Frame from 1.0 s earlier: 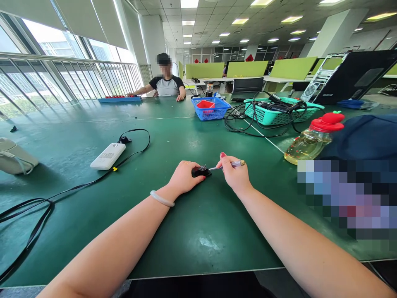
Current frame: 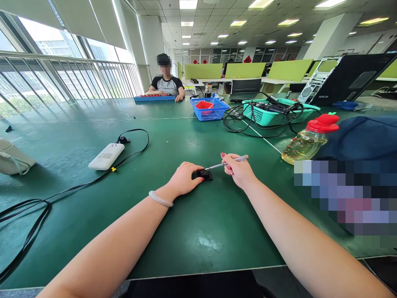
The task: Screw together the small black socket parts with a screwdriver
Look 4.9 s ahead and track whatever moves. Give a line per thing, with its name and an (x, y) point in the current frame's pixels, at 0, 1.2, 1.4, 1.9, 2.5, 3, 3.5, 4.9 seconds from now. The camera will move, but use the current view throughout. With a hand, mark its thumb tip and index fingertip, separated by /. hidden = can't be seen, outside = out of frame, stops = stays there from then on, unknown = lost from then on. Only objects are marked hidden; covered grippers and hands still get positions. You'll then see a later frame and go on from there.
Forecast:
left hand: (202, 178)/(205, 170) (205, 178)/(205, 172) (205, 178)/(205, 171) (205, 178)/(205, 172) (205, 178)/(205, 172) (205, 178)/(205, 172) (205, 179)/(205, 172) (208, 186)/(208, 178)
right hand: (220, 152)/(225, 163) (224, 151)/(223, 156) (226, 150)/(225, 155) (227, 149)/(228, 157) (227, 150)/(228, 158) (229, 149)/(230, 157) (226, 151)/(226, 154) (231, 145)/(230, 136)

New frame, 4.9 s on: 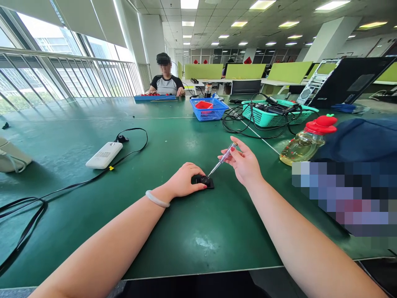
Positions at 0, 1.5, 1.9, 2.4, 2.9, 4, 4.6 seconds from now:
slim clear-handled screwdriver: (222, 160) (220, 163) (220, 162) (223, 164) (212, 164) (207, 168) (210, 163)
left hand: (206, 186)/(206, 179) (206, 186)/(206, 178) (204, 183)/(206, 175) (201, 178)/(203, 172) stops
right hand: (229, 146)/(229, 137) (226, 150)/(228, 151) (230, 157)/(229, 153) (231, 146)/(233, 148) (209, 163)/(209, 159) (207, 166)/(203, 165) (209, 161)/(207, 158)

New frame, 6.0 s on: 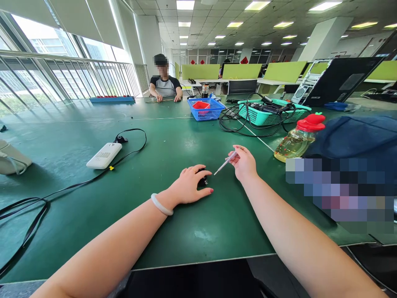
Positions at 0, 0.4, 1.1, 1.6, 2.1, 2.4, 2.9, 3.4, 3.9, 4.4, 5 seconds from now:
slim clear-handled screwdriver: (226, 162) (226, 166) (222, 169) (222, 169) (221, 170) stops
small black socket parts: (202, 180) (192, 190) (84, 190) (84, 187) (84, 188) (84, 189) (82, 191) stops
left hand: (212, 190)/(212, 174) (194, 195)/(198, 194) (82, 197)/(90, 189) (75, 183)/(80, 177) (74, 185)/(81, 180) (72, 186)/(80, 182) (68, 185)/(79, 182) (78, 186)/(82, 185) (63, 205)/(63, 204) unknown
right hand: (234, 146)/(235, 147) (232, 148)/(232, 149) (225, 149)/(225, 150) (223, 150)/(223, 151) (223, 150)/(222, 151) (223, 149)/(222, 151) (223, 150)/(222, 151) stops

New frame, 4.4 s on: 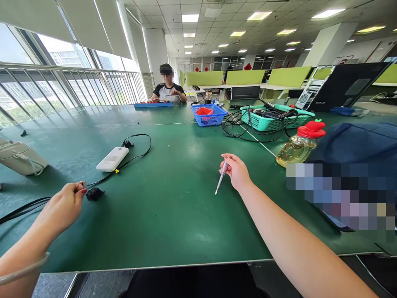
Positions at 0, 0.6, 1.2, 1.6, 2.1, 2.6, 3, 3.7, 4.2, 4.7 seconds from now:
slim clear-handled screwdriver: (222, 176) (221, 177) (221, 176) (220, 177) (221, 173) (220, 162) (218, 162) stops
small black socket parts: (94, 194) (94, 193) (89, 195) (89, 195) (115, 183) (201, 178) stops
right hand: (222, 156)/(222, 156) (221, 156)/(221, 157) (220, 156)/(220, 157) (220, 157)/(220, 157) (224, 153)/(224, 154) (215, 160)/(216, 149) (215, 159)/(224, 151) (213, 159)/(219, 152) (214, 158)/(220, 153) (217, 154)/(216, 144)

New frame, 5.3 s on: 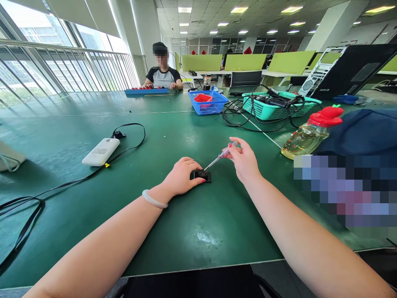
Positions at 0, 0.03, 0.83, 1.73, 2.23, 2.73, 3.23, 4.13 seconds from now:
slim clear-handled screwdriver: (221, 156) (221, 156) (223, 158) (213, 160) (219, 158) (212, 161) (227, 151) (229, 153)
small black socket parts: (200, 175) (200, 176) (200, 175) (201, 174) (200, 175) (200, 174) (201, 173) (209, 183)
left hand: (204, 181)/(203, 174) (204, 181)/(203, 174) (203, 179)/(202, 173) (200, 179)/(203, 167) (201, 179)/(203, 167) (200, 180)/(203, 167) (193, 164)/(196, 154) (212, 191)/(214, 183)
right hand: (226, 143)/(229, 140) (225, 144)/(228, 141) (230, 145)/(231, 143) (213, 156)/(210, 149) (223, 152)/(221, 144) (214, 160)/(207, 152) (232, 148)/(233, 139) (235, 142)/(236, 138)

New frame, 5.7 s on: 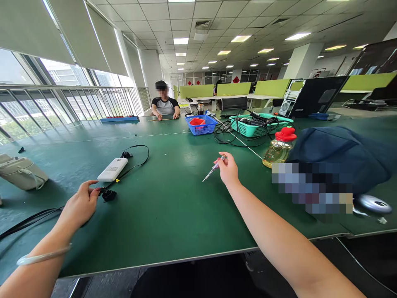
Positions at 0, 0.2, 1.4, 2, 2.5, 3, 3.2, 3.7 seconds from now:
small black socket parts: (108, 195) (109, 195) (101, 201) (105, 199) (103, 198) (100, 198) (98, 198) (96, 198)
left hand: (98, 186)/(97, 182) (102, 189)/(107, 188) (86, 200)/(81, 194) (103, 199)/(112, 190) (104, 200)/(110, 189) unknown

